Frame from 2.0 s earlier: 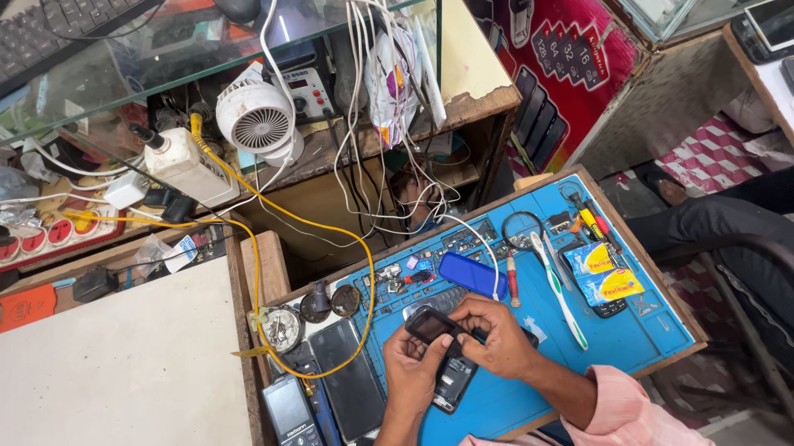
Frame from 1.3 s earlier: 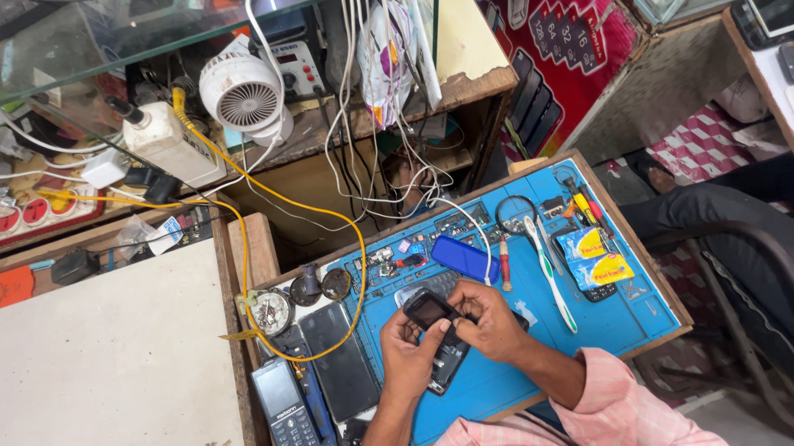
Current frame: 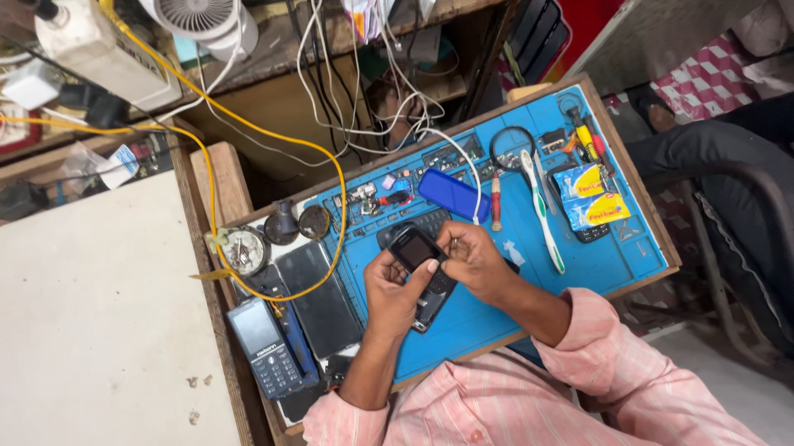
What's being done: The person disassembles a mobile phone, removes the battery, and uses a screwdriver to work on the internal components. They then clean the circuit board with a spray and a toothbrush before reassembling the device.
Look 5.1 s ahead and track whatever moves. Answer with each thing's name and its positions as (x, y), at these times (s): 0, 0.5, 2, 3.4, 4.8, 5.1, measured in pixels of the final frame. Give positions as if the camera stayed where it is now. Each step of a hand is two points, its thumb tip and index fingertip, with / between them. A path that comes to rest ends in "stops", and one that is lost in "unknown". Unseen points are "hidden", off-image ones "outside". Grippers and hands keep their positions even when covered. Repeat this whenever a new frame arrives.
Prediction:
black keypad phone: (422, 258) (422, 259) (360, 239) (420, 262) (339, 266) (352, 262)
white charging cable: (471, 167) (471, 167) (457, 152) (458, 171) (451, 187) (451, 187)
left hand: (435, 264)/(427, 248) (434, 267)/(426, 253) (364, 240)/(360, 234) (414, 260)/(416, 243) (294, 258)/(358, 218) (295, 264)/(368, 218)
right hand: (439, 266)/(441, 255) (444, 267)/(443, 255) (481, 220)/(464, 214) (467, 237)/(466, 243) outside/(471, 435) (493, 303)/(484, 285)

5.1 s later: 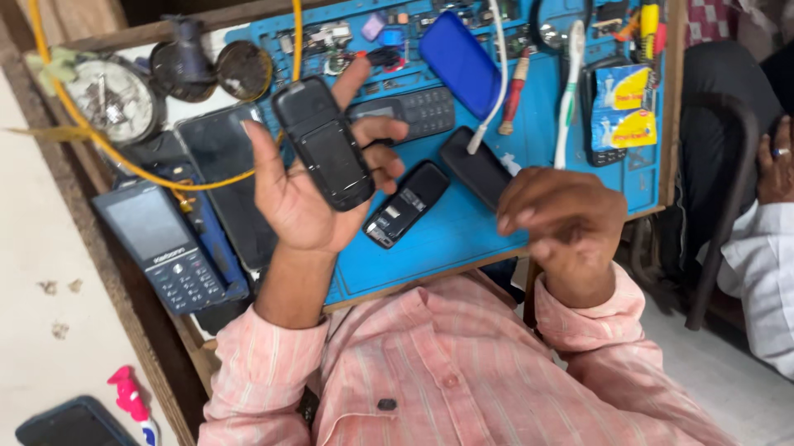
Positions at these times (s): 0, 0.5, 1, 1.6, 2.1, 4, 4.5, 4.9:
black keypad phone: (324, 144) (324, 144) (454, 227) (400, 224) (323, 170) (437, 215) stops
black phone with exposed battery bay: (407, 204) (407, 204) (407, 204) (407, 204) (366, 149) (345, 149) stops
black phone back cover: (476, 167) (476, 167) (476, 167) (475, 172) (426, 168) (460, 137) stops
red and black screwdriver: (660, 35) (660, 35) (660, 35) hidden hidden hidden (734, 84) (648, 127)
left hand: (234, 130)/(356, 78) (219, 142)/(357, 81) (458, 250)/(497, 217) (406, 237)/(394, 188) (311, 183)/(323, 139) (427, 247)/(426, 190) stops
right hand: (533, 251)/(521, 221) (485, 202)/(484, 193) (489, 192)/(426, 198) (471, 211)/(494, 171) (454, 199)/(458, 187) unknown

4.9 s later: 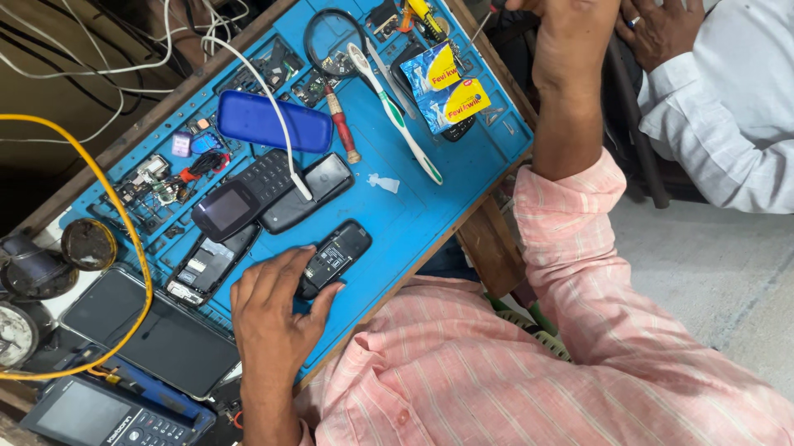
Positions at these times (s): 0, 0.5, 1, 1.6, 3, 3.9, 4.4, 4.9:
black keypad phone: (333, 258) (334, 249) (328, 252) (328, 252) (333, 245) (332, 246) (320, 250) (317, 244)
red and black screwdriver: (454, 82) (350, 220) (316, 231) (320, 233) (344, 139) (362, 142) (339, 190) (343, 139)
left hand: (342, 286)/(309, 250) (342, 281)/(302, 239) (343, 280)/(304, 243) (345, 279)/(306, 243) (339, 280)/(301, 244) (340, 276)/(302, 242) (327, 282)/(290, 250) (333, 282)/(288, 251)

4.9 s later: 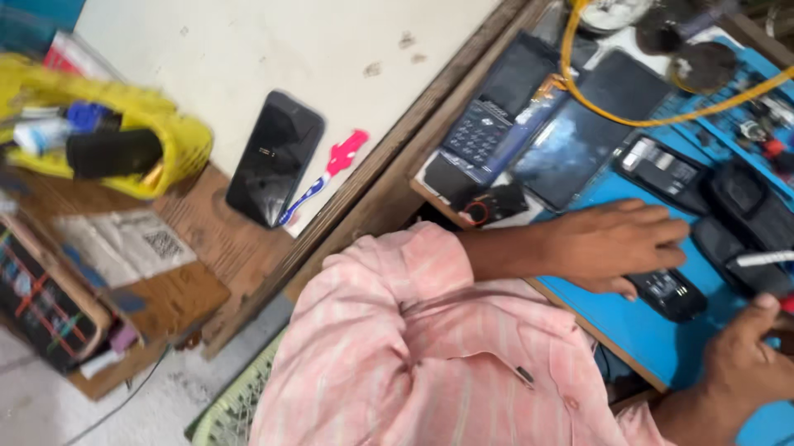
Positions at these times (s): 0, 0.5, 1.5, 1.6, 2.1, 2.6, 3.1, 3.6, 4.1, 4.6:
black keypad phone: (660, 287) (654, 284) (654, 284) (654, 284) (670, 288) (663, 291) (653, 283) (644, 277) (638, 272) (637, 270)
red and black screwdriver: (787, 305) outside outside outside outside stops
red screwdriver with beige cap: outside outside outside outside outside outside outside (790, 313) (789, 301) (763, 303)
blue Karbonn keypad phone: (499, 109) (499, 109) (542, 130) (564, 137) stops
left hand: (624, 308)/(675, 268) (614, 278)/(645, 243) (535, 161)/(539, 109) (560, 170)/(567, 120) (665, 305)/(738, 269) (659, 303)/(731, 267) (659, 305)/(725, 264) (656, 304)/(715, 265) (654, 300)/(710, 255) (654, 305)/(717, 261)
right hand: (757, 323)/(751, 322) (778, 290)/outside outside outside outside outside (721, 298)/outside (712, 301)/outside (719, 294)/outside (707, 299)/(775, 312)

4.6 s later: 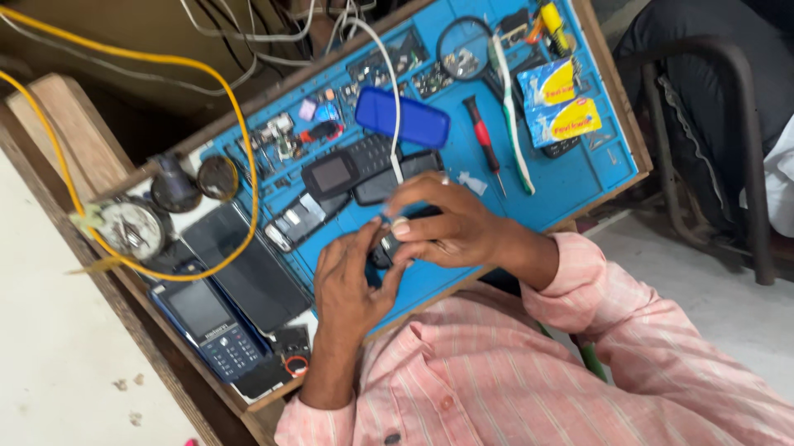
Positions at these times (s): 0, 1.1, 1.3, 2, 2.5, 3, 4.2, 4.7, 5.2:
black keypad phone: (387, 245) (397, 249) (396, 249) (397, 251) (399, 258) (401, 233) stops
red screwdriver with beige cap: (398, 230) (395, 229) (394, 223) (402, 227) (405, 229) (415, 199) (432, 235) (425, 265) (424, 260)
left hand: (409, 262)/(376, 217) (412, 264)/(364, 203) (413, 263)/(365, 199) (396, 239)/(394, 222) (395, 238)/(390, 225) (404, 247)/(383, 216) (406, 258)/(388, 215) stops
right hand: (401, 242)/(406, 228) (402, 250)/(404, 227) (403, 248)/(400, 223) (404, 241)/(412, 224) (398, 240)/(413, 217) (407, 214)/(427, 183) (419, 248)/(435, 223) (422, 263)/(419, 258) (428, 276)/(422, 257)

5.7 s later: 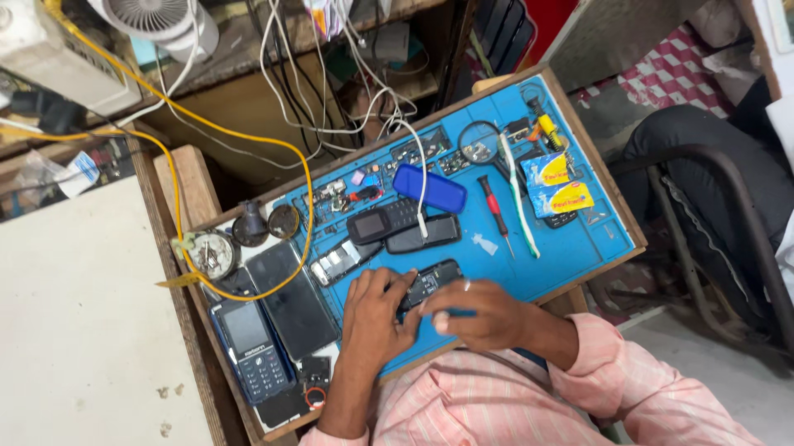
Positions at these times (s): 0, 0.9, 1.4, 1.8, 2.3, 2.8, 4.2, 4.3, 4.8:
black keypad phone: (427, 284) (425, 287) (421, 287) (417, 299) (420, 291) (419, 289) (412, 282) (408, 284) (399, 275)
red screwdriver with beige cap: (435, 318) (430, 314) (428, 311) (429, 310) (426, 304) (436, 301) (463, 201) (461, 201) (470, 210)
left hand: (417, 311)/(414, 271) (418, 316)/(415, 278) (417, 316)/(415, 279) (429, 317)/(415, 279) (422, 313)/(415, 287) (425, 313)/(420, 299) (412, 309)/(386, 269) (410, 308)/(387, 271) (405, 300)/(397, 263)
right hand: (431, 323)/(433, 321) (432, 321)/(430, 315) (433, 320)/(425, 313) (427, 325)/(432, 309) (427, 316)/(430, 302) (428, 315)/(438, 300) (456, 228)/(456, 197) (455, 230)/(455, 198) (402, 312)/(405, 277)

